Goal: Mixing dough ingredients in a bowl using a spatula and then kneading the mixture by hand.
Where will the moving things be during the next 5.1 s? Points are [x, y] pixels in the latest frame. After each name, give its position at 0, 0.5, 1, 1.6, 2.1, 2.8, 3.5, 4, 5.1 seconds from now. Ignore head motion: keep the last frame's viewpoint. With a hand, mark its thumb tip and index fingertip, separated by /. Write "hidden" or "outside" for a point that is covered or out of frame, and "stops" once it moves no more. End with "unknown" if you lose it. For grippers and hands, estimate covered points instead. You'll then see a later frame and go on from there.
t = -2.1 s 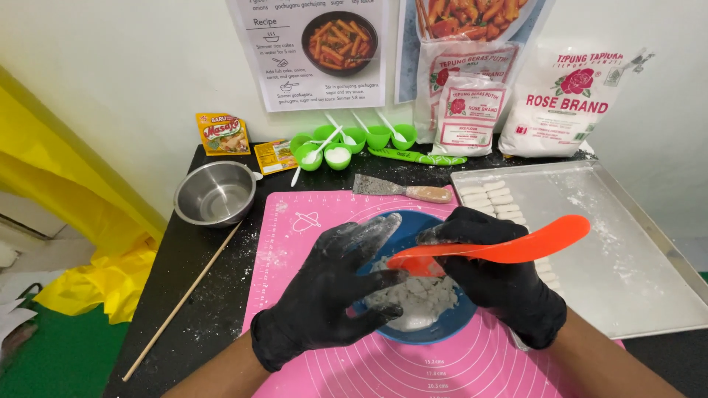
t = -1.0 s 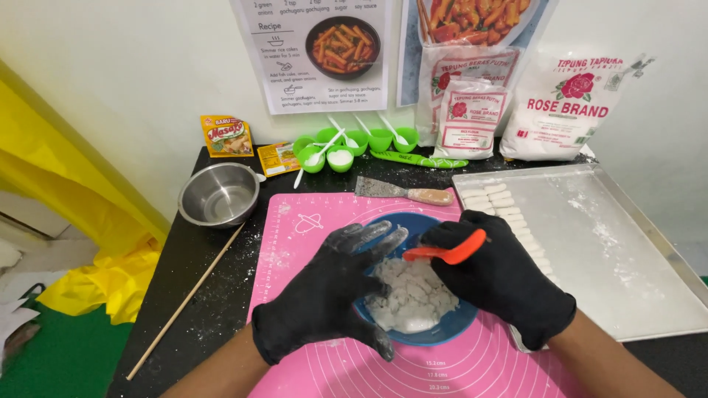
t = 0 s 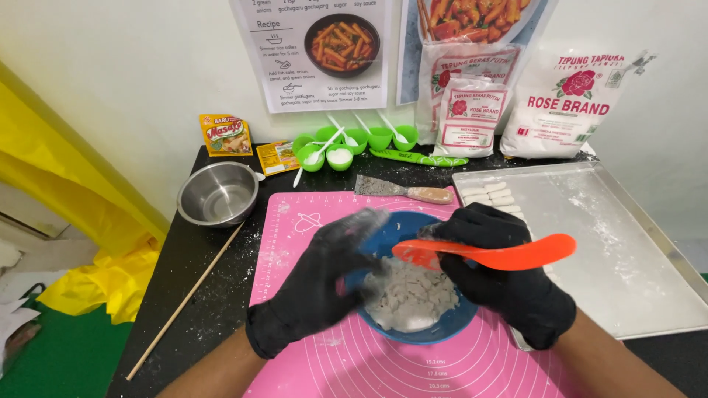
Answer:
orange plastic spatula: [482, 254] [490, 267] [484, 252] [486, 245] [473, 245] [451, 269] [450, 253] [437, 282] [442, 260]
left hand: [382, 287]/[387, 273] [347, 241]/[386, 235] [336, 229]/[386, 231] [346, 242]/[390, 244] [368, 247]/[370, 209] [359, 262]/[376, 229] [361, 266]/[382, 230] [372, 252]/[381, 228] [351, 272]/[366, 231]
right hand: [441, 252]/[422, 232] [443, 247]/[441, 247] [448, 236]/[424, 231] [442, 248]/[437, 237] [436, 238]/[437, 225] [431, 263]/[411, 250] [430, 247]/[402, 230] [412, 283]/[383, 270] [430, 261]/[411, 242]

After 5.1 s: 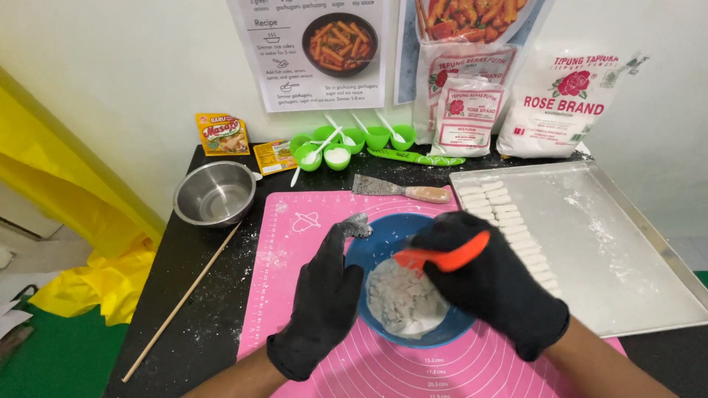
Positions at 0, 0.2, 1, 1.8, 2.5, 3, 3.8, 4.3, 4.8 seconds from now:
orange plastic spatula: [440, 259] [449, 270] [454, 258] [448, 258] [451, 256] [447, 272] [483, 254] [488, 274] [478, 271]
left hand: [350, 272]/[364, 231] [357, 261]/[366, 243] [354, 266]/[369, 233] [357, 257]/[369, 253] [355, 248]/[359, 224] [351, 252]/[362, 224] [379, 260]/[375, 237] [382, 283]/[389, 232] [389, 275]/[393, 251]
right hand: [429, 260]/[409, 241] [435, 251]/[388, 248] [415, 249]/[386, 241] [434, 247]/[395, 241] [423, 254]/[410, 225] [419, 273]/[395, 241] [431, 253]/[431, 254] [438, 267]/[419, 252] [425, 266]/[415, 259]

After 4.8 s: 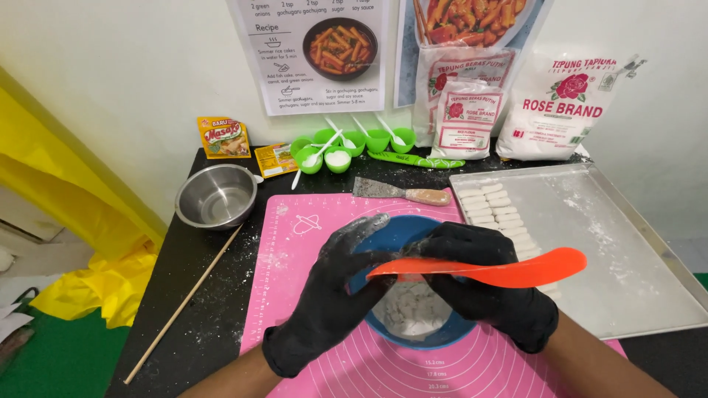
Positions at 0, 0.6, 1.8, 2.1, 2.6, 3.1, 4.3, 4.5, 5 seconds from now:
orange plastic spatula: [476, 271] [475, 269] [487, 253] [492, 249] [489, 243] [491, 224] [512, 185] [499, 181] [440, 193]
left hand: [388, 276]/[392, 252] [384, 284]/[396, 263] [379, 273]/[393, 251] [379, 271]/[392, 254] [383, 273]/[391, 244] [381, 270]/[385, 251] [375, 263]/[375, 260] [388, 274]/[374, 254] [381, 268]/[382, 257]
right hand: [423, 267]/[414, 259] [422, 267]/[423, 272] [437, 252]/[434, 254] [439, 250]/[438, 248] [436, 246]/[430, 239] [444, 227]/[443, 217] [483, 181]/[494, 162] [478, 181]/[485, 164] [438, 202]/[428, 187]

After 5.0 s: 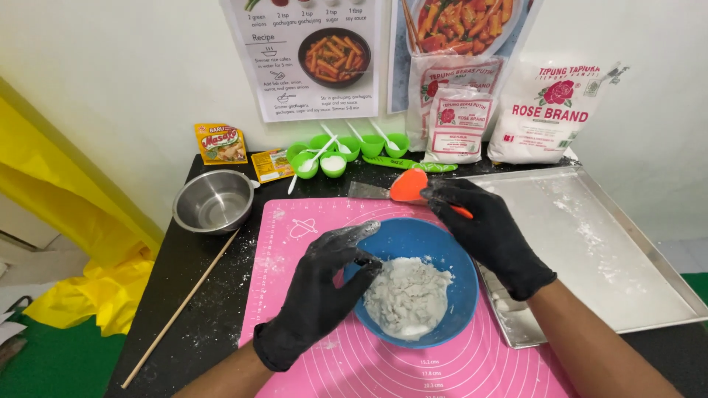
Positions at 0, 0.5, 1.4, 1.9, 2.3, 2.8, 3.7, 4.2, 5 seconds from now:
left hand: [376, 269]/[378, 259] [363, 258]/[362, 246] [362, 262]/[362, 231] [368, 261]/[367, 255] [373, 273]/[383, 256] [373, 274]/[376, 255] [371, 272]/[376, 256] [373, 270]/[377, 255] [360, 253]/[362, 237]
right hand: [432, 205]/[422, 191] [433, 221]/[434, 194] [445, 237]/[435, 198] [446, 203]/[445, 189] [419, 228]/[420, 225] [409, 162]/[412, 162] [415, 158]/[416, 161] [418, 156]/[413, 159] [407, 253]/[390, 232]

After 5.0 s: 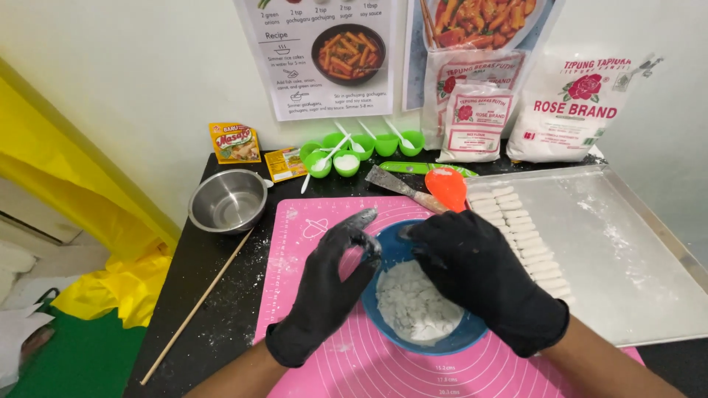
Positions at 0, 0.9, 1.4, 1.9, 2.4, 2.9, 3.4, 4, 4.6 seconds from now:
blue mixing bowl: [427, 286] [431, 310] [429, 306] [426, 304] [421, 302] [426, 305] [411, 296] [415, 306] [406, 291]
white dough: [419, 302] [419, 302] [419, 302] [403, 309] [397, 317] [397, 323] [390, 311] [392, 319] [395, 308]
left hand: [374, 256]/[376, 240] [392, 279]/[393, 225] [386, 282]/[398, 234] [395, 294]/[401, 230] [383, 289]/[397, 229] [397, 297]/[405, 233] [377, 267]/[394, 227] [389, 285]/[399, 229] [366, 255]/[384, 220]
right hand: [422, 256]/[406, 235] [439, 247]/[423, 229] [426, 273]/[414, 254] [412, 281]/[392, 263] [390, 303]/[374, 274] [383, 311]/[366, 276] [397, 298]/[380, 261] [385, 317]/[376, 277] [418, 322]/[398, 279]

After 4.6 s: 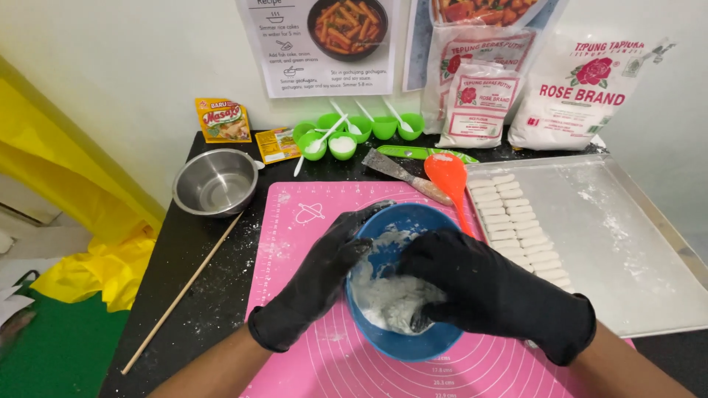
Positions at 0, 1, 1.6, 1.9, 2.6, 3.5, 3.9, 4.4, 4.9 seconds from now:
blue mixing bowl: [407, 281] [423, 276] [422, 275] [432, 279] [424, 265] stops
white dough: [395, 298] [390, 284] [385, 289] [398, 300] [394, 284] [414, 289] [408, 288] [410, 294] [410, 295]
left hand: [367, 242]/[385, 206] [374, 278]/[389, 214] [384, 271]/[407, 214] [383, 274]/[407, 218] [371, 248]/[393, 214] [393, 248]/[393, 198] [383, 252]/[387, 204] stops
right hand: [418, 313]/[399, 268] [392, 299]/[389, 252] [375, 297]/[352, 271] [394, 319]/[373, 283] [424, 316]/[412, 261] [428, 247]/[415, 237] [424, 255]/[416, 246] [422, 267]/[411, 254] [412, 284]/[409, 264]

